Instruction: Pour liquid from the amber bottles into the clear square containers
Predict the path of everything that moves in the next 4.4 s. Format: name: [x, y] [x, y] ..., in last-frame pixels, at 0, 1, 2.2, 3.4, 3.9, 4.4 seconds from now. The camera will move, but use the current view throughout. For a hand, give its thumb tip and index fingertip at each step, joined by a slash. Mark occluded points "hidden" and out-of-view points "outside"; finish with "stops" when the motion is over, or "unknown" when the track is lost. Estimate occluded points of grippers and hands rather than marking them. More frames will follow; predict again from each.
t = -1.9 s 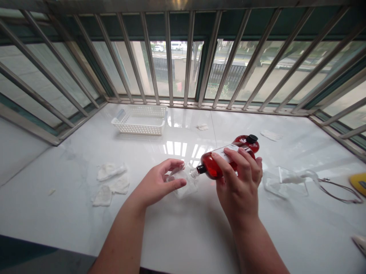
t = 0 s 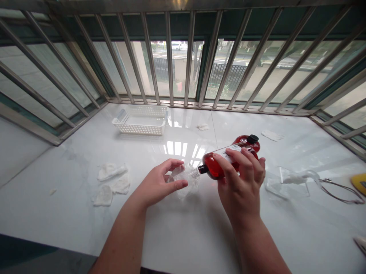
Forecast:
amber bottle: [225, 162] [218, 164] [204, 165] [215, 151] [217, 151] [219, 150]
clear square container: [186, 182] [185, 178] [174, 155] [181, 164] [182, 165] [183, 166]
left hand: [188, 182]/[184, 166] [187, 183]/[183, 162] [177, 162]/[165, 147] [187, 173]/[174, 152] [188, 173]/[177, 153] [187, 174]/[178, 154]
right hand: [226, 167]/[216, 157] [219, 168]/[216, 153] [192, 172]/[210, 157] [216, 155]/[216, 137] [219, 154]/[215, 138] [223, 154]/[215, 139]

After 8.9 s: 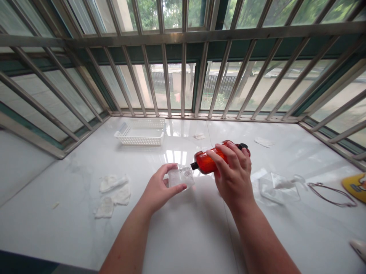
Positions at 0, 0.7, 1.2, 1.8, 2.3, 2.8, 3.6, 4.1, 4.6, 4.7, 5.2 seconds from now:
amber bottle: [214, 158] [214, 159] [214, 159] [213, 160] [212, 160] [212, 160] [210, 160] [202, 167] [195, 172] [195, 172] [198, 166]
clear square container: [181, 177] [181, 178] [181, 177] [181, 178] [181, 178] [181, 178] [180, 177] [174, 170] [170, 167] stops
left hand: [185, 185]/[177, 167] [186, 185]/[177, 167] [186, 186]/[178, 168] [187, 186]/[178, 168] [187, 186]/[177, 168] [187, 186]/[177, 168] [185, 184]/[176, 166] [177, 174]/[168, 160] [175, 170]/[164, 159] stops
right hand: [218, 162]/[208, 153] [219, 162]/[207, 153] [219, 163]/[207, 154] [218, 163]/[205, 154] [219, 162]/[205, 155] [218, 163]/[204, 156] [214, 166]/[207, 152] [197, 176]/[206, 159] [198, 185]/[198, 161] [195, 186]/[195, 164] [191, 178]/[200, 161]

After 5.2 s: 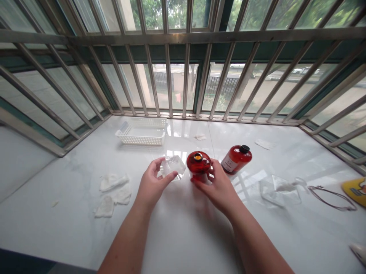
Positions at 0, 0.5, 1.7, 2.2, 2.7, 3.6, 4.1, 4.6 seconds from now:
amber bottle: [199, 167] [209, 159] [215, 165] stops
clear square container: [173, 167] [175, 168] [182, 175] [182, 176] [183, 179] stops
left hand: [176, 170]/[166, 159] [178, 171]/[168, 159] [185, 181]/[177, 163] [185, 183]/[178, 164] [186, 186]/[179, 165] [187, 188]/[180, 168] stops
right hand: [192, 179]/[202, 162] [213, 167]/[219, 158] [231, 155]/[228, 150] [232, 155]/[230, 147] [232, 155]/[231, 146] [230, 156]/[231, 146] stops

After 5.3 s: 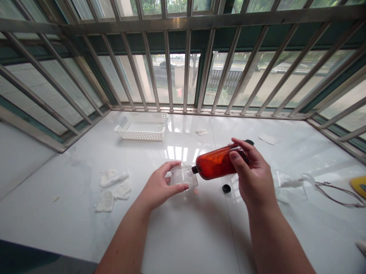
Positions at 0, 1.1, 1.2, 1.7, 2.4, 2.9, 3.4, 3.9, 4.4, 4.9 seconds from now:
amber bottle: [218, 163] [218, 163] [217, 163] [217, 162] [204, 159] [204, 165] [200, 172] [198, 176] stops
clear square container: [184, 177] [183, 178] [183, 178] [183, 178] [173, 165] [176, 168] [174, 168] [171, 164] stops
black bottle cap: [226, 188] [226, 188] [226, 188] [226, 188] [226, 188] [226, 188] [226, 188] [226, 188] [226, 188] [224, 180]
left hand: [189, 186]/[181, 165] [189, 187]/[182, 165] [189, 187]/[182, 166] [188, 186]/[181, 165] [177, 169]/[169, 155] [182, 173]/[174, 158] [181, 174]/[172, 160] [186, 178]/[164, 152] [200, 194]/[188, 157] [202, 193]/[210, 177]
right hand: [230, 151]/[232, 141] [228, 153]/[231, 140] [227, 153]/[231, 140] [227, 152]/[231, 141] [204, 167]/[211, 151] [197, 179]/[201, 161] [197, 188]/[196, 167] [195, 192]/[193, 169] [226, 195]/[221, 174] [221, 179]/[218, 177]

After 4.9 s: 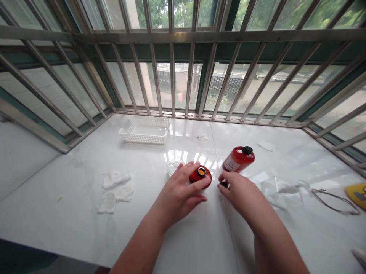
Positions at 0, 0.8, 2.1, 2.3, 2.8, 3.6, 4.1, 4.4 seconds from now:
amber bottle: [198, 180] [198, 179] [199, 178] [198, 179] [199, 179] [199, 183] [226, 180] [237, 180]
black bottle cap: [224, 184] [201, 170] [201, 171] [201, 170] [203, 172] [203, 173] [236, 172] [249, 170]
white plastic pump top: [118, 180] [118, 180] [118, 180] [118, 180] [118, 180] [135, 167] [147, 159] [163, 158]
left hand: [203, 197]/[212, 181] [199, 190]/[210, 183] [198, 189]/[210, 180] [198, 189]/[208, 183] [197, 192]/[208, 187] [129, 179]/[131, 173] [152, 159]/[145, 154] [164, 162]/[156, 154]
right hand: [221, 184]/[219, 181] [203, 174]/[202, 168] [210, 168]/[212, 169] [201, 175]/[205, 170] [200, 176]/[204, 169] [198, 177]/[197, 171] [228, 170]/[234, 170] [239, 169]/[246, 168]

